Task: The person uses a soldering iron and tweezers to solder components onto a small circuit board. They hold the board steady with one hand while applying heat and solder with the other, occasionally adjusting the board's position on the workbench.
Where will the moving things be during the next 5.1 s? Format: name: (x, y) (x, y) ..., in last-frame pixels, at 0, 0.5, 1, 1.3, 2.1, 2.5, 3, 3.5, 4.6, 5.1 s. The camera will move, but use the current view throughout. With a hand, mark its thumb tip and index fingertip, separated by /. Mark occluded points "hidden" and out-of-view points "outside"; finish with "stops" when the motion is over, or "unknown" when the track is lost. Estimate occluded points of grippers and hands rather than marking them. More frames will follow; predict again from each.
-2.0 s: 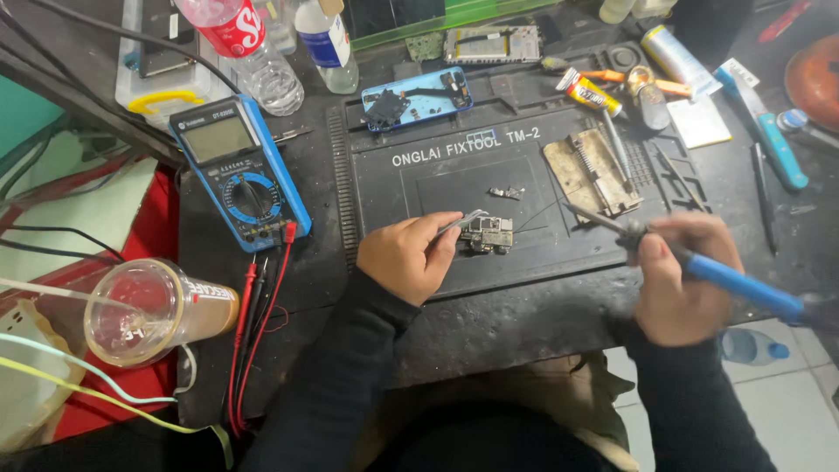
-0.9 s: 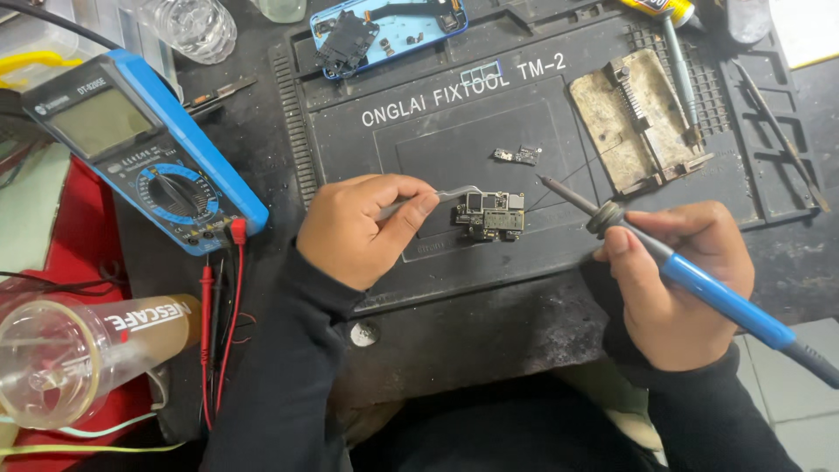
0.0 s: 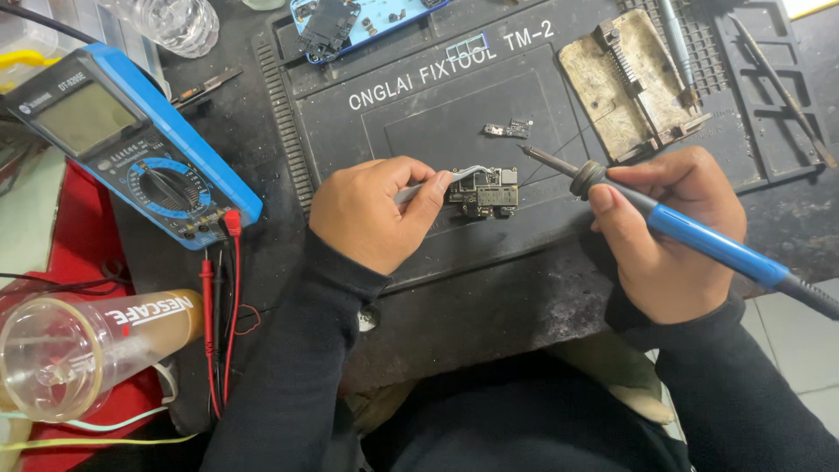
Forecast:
blue-handled soldering iron: (666, 219) (664, 218) (654, 220) (649, 221) (654, 142) stops
right hand: (600, 183)/(626, 188) (598, 181)/(623, 187) (574, 193)/(595, 188) (569, 194)/(592, 186) (603, 126)/(604, 142) (596, 128)/(601, 145) stops

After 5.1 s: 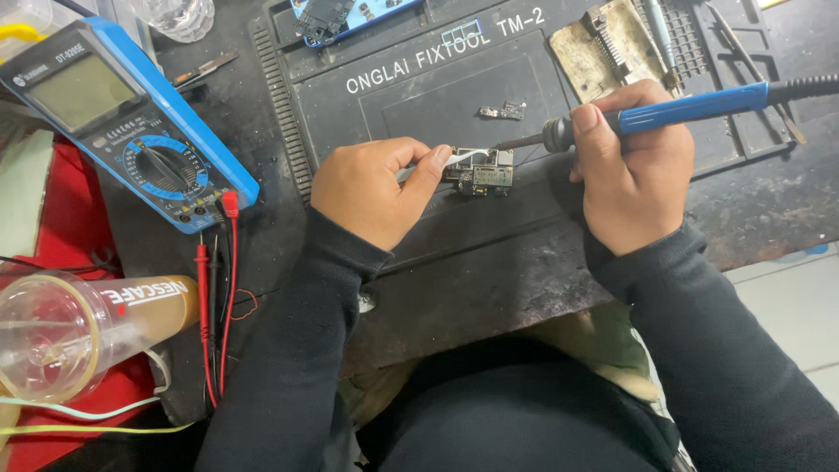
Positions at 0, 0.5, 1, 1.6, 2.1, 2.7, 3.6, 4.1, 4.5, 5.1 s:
blue-handled soldering iron: (636, 119) (699, 118) (762, 142) (778, 155) (775, 155) (676, 275) (722, 254) (724, 266) (594, 324) (576, 316)
curved metal tweezers: (442, 161) (421, 150) (444, 185) (476, 210) (481, 209) (451, 207) (474, 199) (458, 188) (464, 180) (475, 189)
phone main circuit board: (480, 172) (480, 172) (480, 173) (493, 176) (502, 173) (484, 177) (495, 176) stops
left hand: (443, 148)/(428, 187) (410, 148)/(399, 181) (454, 204)/(436, 186) (451, 169)/(450, 200) (474, 159)/(485, 191) (453, 175)/(431, 195) (473, 212)/(461, 196) (477, 197)/(435, 201) (492, 195)/(480, 179) (482, 188)/(471, 195)
right hand: (586, 106)/(594, 122) (662, 90)/(646, 109) (736, 107)/(709, 112) (770, 118)/(736, 123) (756, 121)/(731, 126) (632, 250)/(644, 232) (694, 225)/(696, 212) (696, 240)/(691, 223) (553, 290)/(580, 272) (539, 276)/(562, 272)

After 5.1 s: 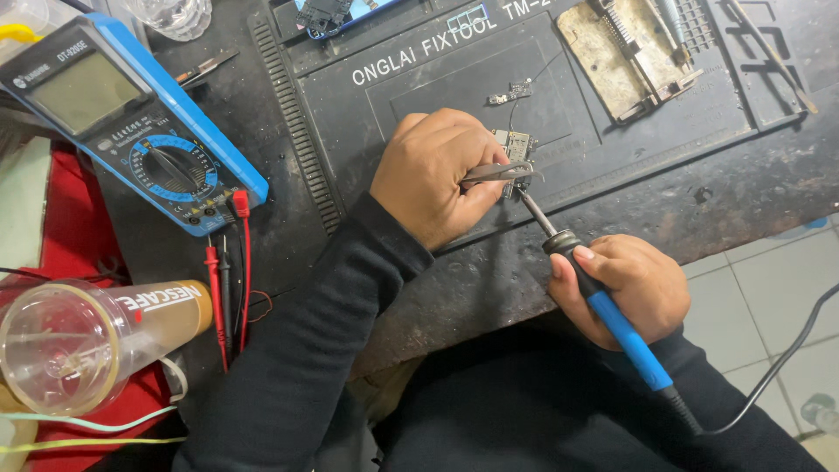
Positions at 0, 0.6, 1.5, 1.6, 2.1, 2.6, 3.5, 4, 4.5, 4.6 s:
blue-handled soldering iron: (598, 298) (592, 294) (590, 294) (591, 295) (590, 295) (590, 295) (595, 299) (631, 299) (710, 270) (747, 258)
curved metal tweezers: (492, 173) (492, 180) (491, 181) (491, 181) (489, 180) (487, 181) (483, 184) (461, 196) (385, 178) (391, 183)
phone main circuit board: (510, 160) (509, 159) (510, 160) (510, 160) (509, 160) (508, 160) (510, 160) (514, 164) (554, 163) (554, 163)
left hand: (498, 172)/(488, 179) (487, 174)/(474, 191) (486, 173)/(481, 192) (486, 174)/(481, 190) (489, 172)/(475, 191) (488, 176)/(479, 188) (495, 174)/(466, 192) (506, 160)/(453, 192) (500, 125)/(433, 199) (507, 128)/(442, 204)
right hand: (557, 261)/(581, 255) (552, 255)/(576, 251) (549, 254)/(574, 251) (549, 255)/(575, 252) (551, 257)/(576, 254) (550, 255)/(576, 252) (554, 260)/(578, 259) (586, 258)/(600, 245) (674, 228)/(684, 233) (704, 220)/(715, 209)

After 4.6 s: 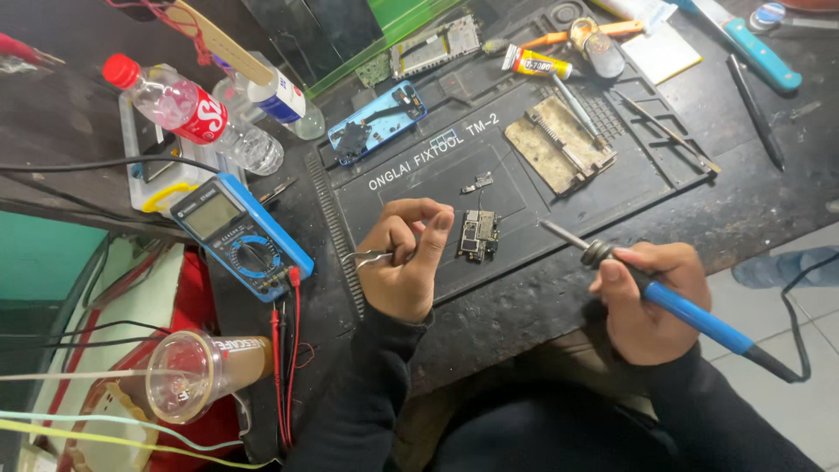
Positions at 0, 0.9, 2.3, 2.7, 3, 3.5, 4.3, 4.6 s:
blue-handled soldering iron: (655, 292) (700, 275) (727, 231) (737, 237) (730, 235) (706, 249) (633, 259) (633, 266)
curved metal tweezers: (371, 256) (423, 231) (501, 245) (473, 256) (479, 241) (448, 227) (472, 257) (479, 260)
left hand: (441, 217)/(406, 267) (424, 214)/(407, 246) (453, 222)/(492, 235) (461, 254)/(450, 233) (478, 241)/(449, 238) (460, 234)/(435, 243) (488, 269)/(449, 252) (475, 268)/(454, 251)
right hand: (614, 265)/(627, 256) (661, 241)/(678, 244) (680, 214)/(691, 207) (686, 219)/(694, 211) (682, 219)/(692, 212) (655, 235)/(668, 226) (584, 262)/(600, 252) (582, 269)/(598, 254)

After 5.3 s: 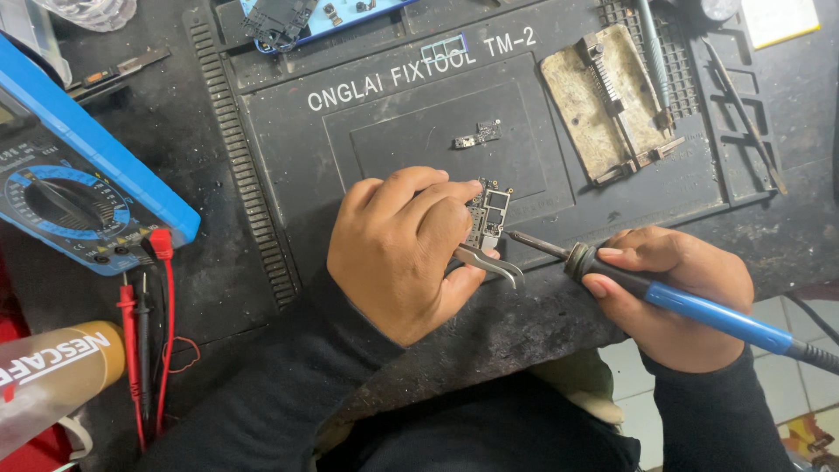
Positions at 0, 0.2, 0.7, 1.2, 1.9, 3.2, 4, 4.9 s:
blue-handled soldering iron: (661, 295) (660, 296) (659, 296) (658, 295) (702, 295) (643, 332) (603, 356) (600, 355)
curved metal tweezers: (480, 260) (480, 260) (480, 262) (481, 262) (483, 263) (452, 245) (462, 259) (465, 258)
left hand: (468, 268)/(452, 241) (476, 270)/(449, 242) (475, 267)/(451, 240) (471, 265)/(452, 238) (483, 270)/(445, 247) (458, 247)/(440, 227) (450, 231)/(425, 245) (449, 235)/(428, 244)
right hand: (586, 278)/(614, 264) (586, 280)/(611, 262) (588, 279)/(613, 263) (586, 278)/(612, 262) (633, 263)/(660, 256) (602, 297)/(638, 282) (565, 333)/(573, 301) (563, 330)/(579, 298)

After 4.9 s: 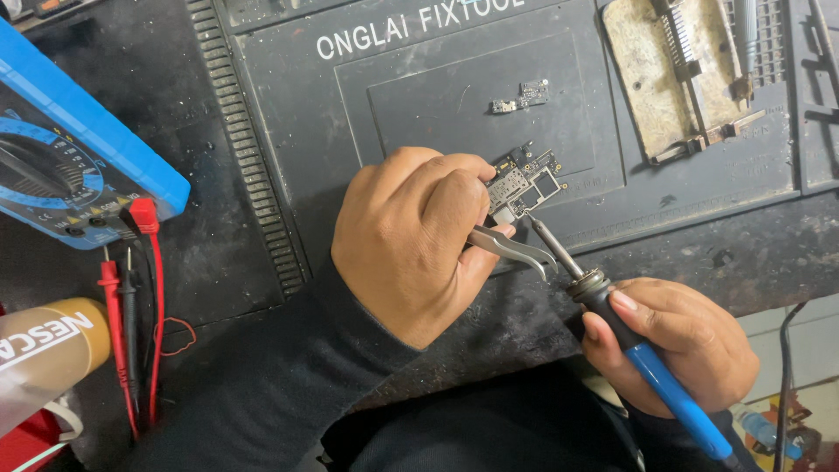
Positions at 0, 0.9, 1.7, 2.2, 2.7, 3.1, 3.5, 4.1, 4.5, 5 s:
left hand: (484, 216)/(461, 227) (482, 220)/(468, 221) (476, 238)/(469, 221) (477, 238)/(470, 221) (480, 228)/(471, 223) (486, 219)/(470, 224) (488, 225)/(473, 223) (476, 241)/(473, 221) (472, 235)/(469, 227) (478, 241)/(474, 220)
right hand: (595, 322)/(623, 291) (589, 315)/(622, 297) (585, 315)/(618, 304) (584, 314)/(618, 303) (584, 313)/(619, 304) (583, 314)/(615, 303) (582, 314)/(620, 303) (581, 312)/(614, 302) stops

